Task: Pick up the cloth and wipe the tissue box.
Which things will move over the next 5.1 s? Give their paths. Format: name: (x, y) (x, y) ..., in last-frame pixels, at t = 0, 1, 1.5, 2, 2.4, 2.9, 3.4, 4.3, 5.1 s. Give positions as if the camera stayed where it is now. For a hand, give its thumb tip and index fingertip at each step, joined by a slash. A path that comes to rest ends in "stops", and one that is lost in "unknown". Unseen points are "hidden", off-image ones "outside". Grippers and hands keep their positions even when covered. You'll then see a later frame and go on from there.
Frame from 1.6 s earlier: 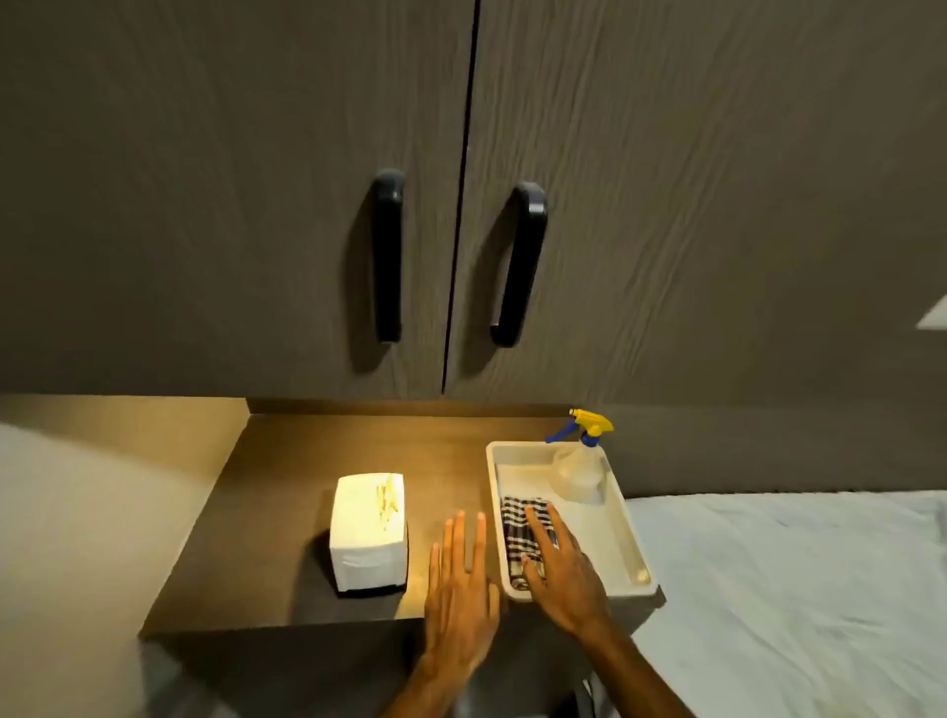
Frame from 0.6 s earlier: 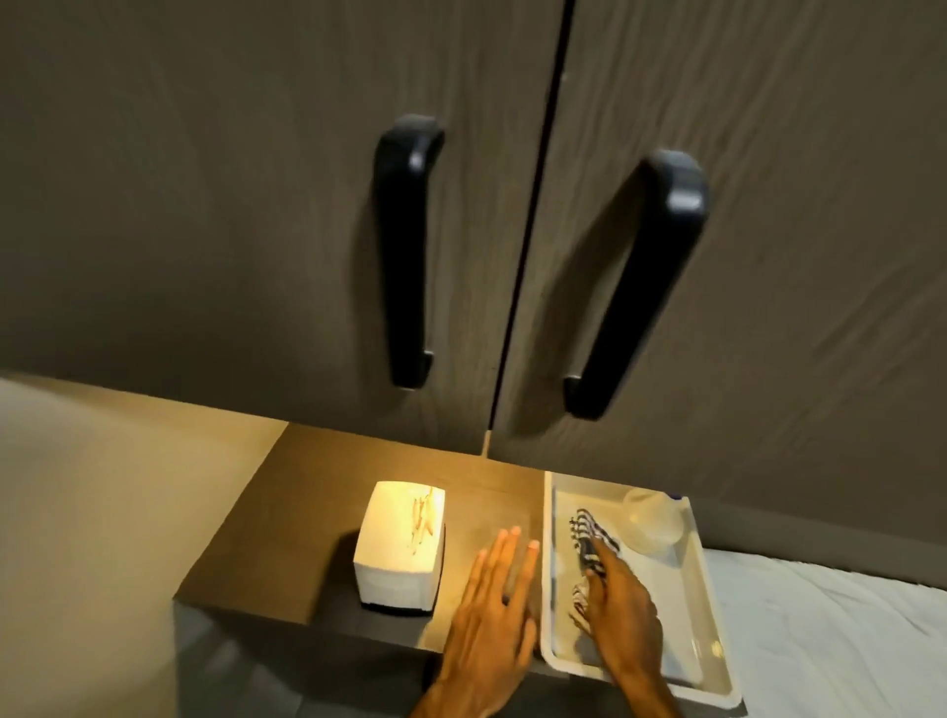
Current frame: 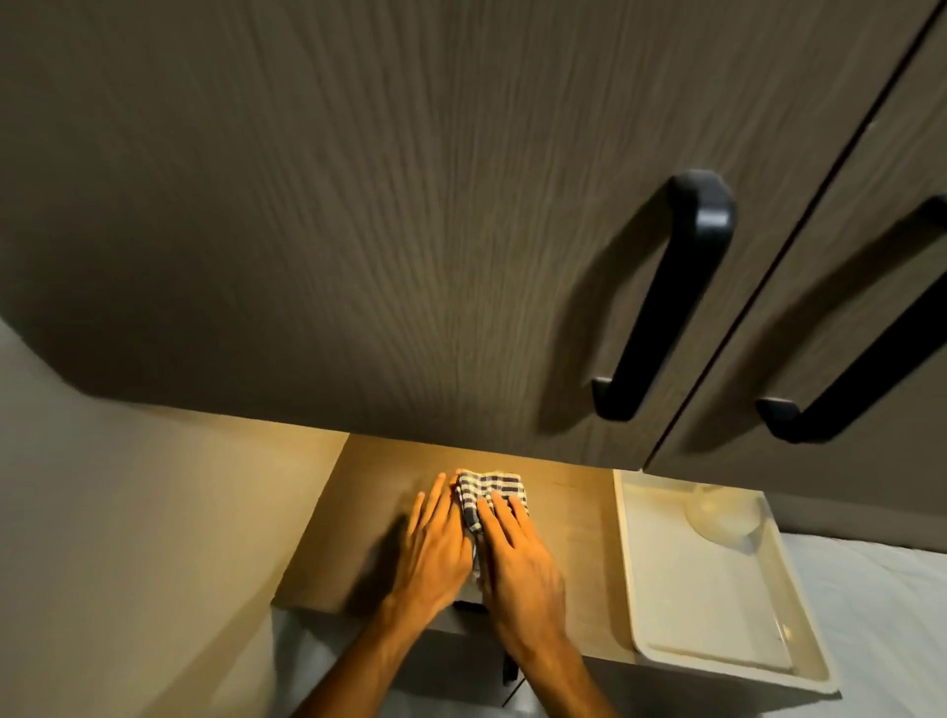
checkered cloth: (488, 506) (494, 495) (497, 499) (502, 491) (496, 505) (499, 507) (497, 506) (502, 519) (578, 593)
left hand: (477, 529)/(464, 493) (471, 522)/(463, 493) (470, 528)/(461, 491) (475, 524)/(465, 491) (473, 530)/(464, 491) (474, 530)/(464, 494) (474, 534)/(467, 495) (475, 540)/(468, 502) (497, 507)/(490, 473)
right hand: (467, 561)/(486, 504) (478, 539)/(497, 482) (484, 544)/(495, 486) (484, 523)/(501, 473) (475, 562)/(488, 499) (469, 561)/(488, 505) (472, 553)/(491, 496) (461, 595)/(487, 522) (589, 594)/(590, 563)

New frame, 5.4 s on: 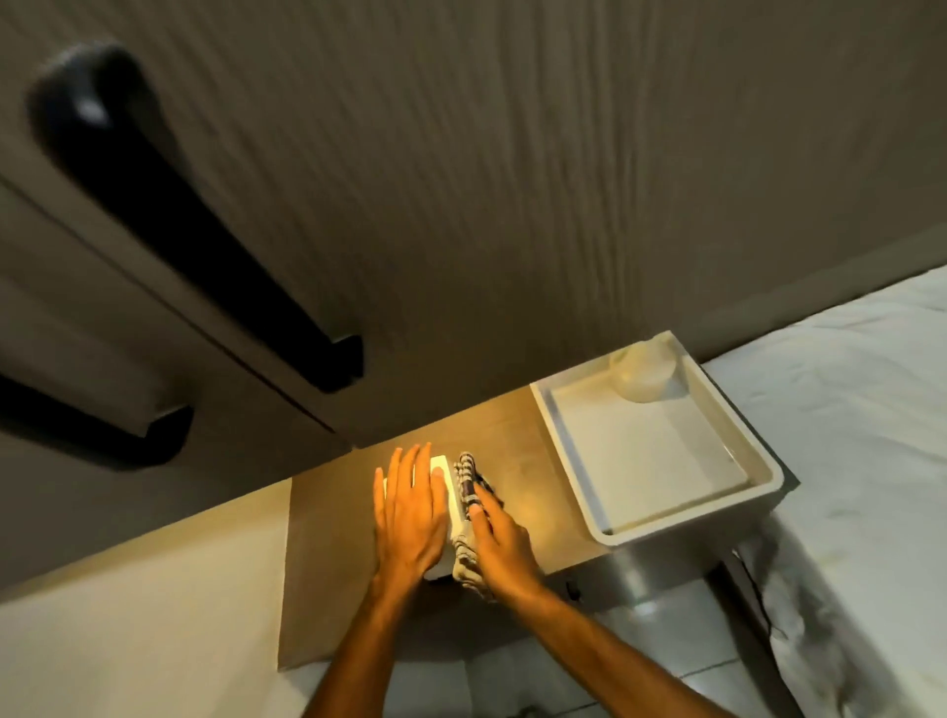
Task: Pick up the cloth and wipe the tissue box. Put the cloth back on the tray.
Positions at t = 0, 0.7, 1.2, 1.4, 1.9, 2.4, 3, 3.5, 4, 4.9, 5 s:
checkered cloth: (469, 521) (458, 476) (461, 477) (472, 523) (470, 526) (469, 523) (454, 477) (463, 478) (577, 430) (598, 467) (597, 468)
left hand: (432, 472)/(423, 446) (440, 469)/(425, 443) (440, 468)/(425, 444) (438, 468)/(425, 440) (438, 468)/(425, 442) (442, 470)/(424, 444) (454, 475)/(430, 444) (440, 469)/(427, 445) (483, 462)/(469, 422) (562, 495)/(528, 465) (562, 494)/(529, 466)
right hand: (477, 503)/(475, 486) (471, 464)/(462, 456) (471, 463)/(463, 456) (474, 511)/(472, 492) (475, 512)/(474, 493) (474, 509)/(474, 490) (462, 476)/(460, 464) (469, 473)/(468, 458) (588, 426)/(581, 404) (603, 505)/(589, 454) (600, 503)/(589, 456)

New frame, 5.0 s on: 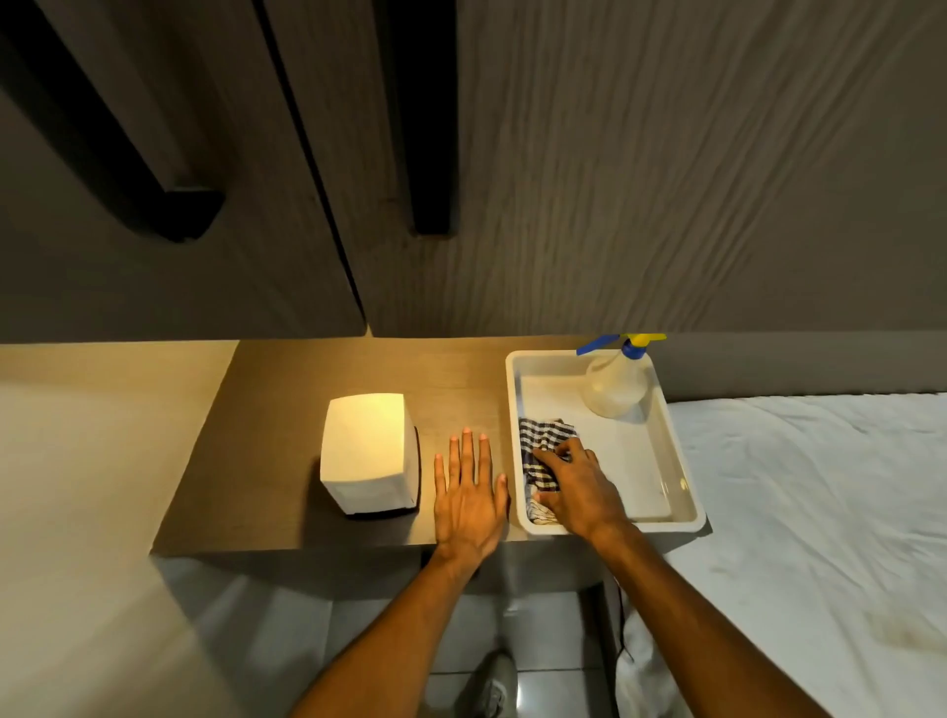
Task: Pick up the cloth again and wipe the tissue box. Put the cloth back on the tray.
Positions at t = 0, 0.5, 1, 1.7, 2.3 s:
checkered cloth: (542, 462) (503, 435) (416, 500) (506, 421) (537, 459)
left hand: (499, 475)/(477, 439) (392, 397)/(381, 363) (387, 414)/(377, 390) (386, 405)/(377, 370) (496, 474)/(481, 437)
right hand: (533, 494)/(538, 448) (516, 448)/(515, 429) (405, 507)/(426, 484) (512, 435)/(528, 404) (530, 480)/(537, 441)

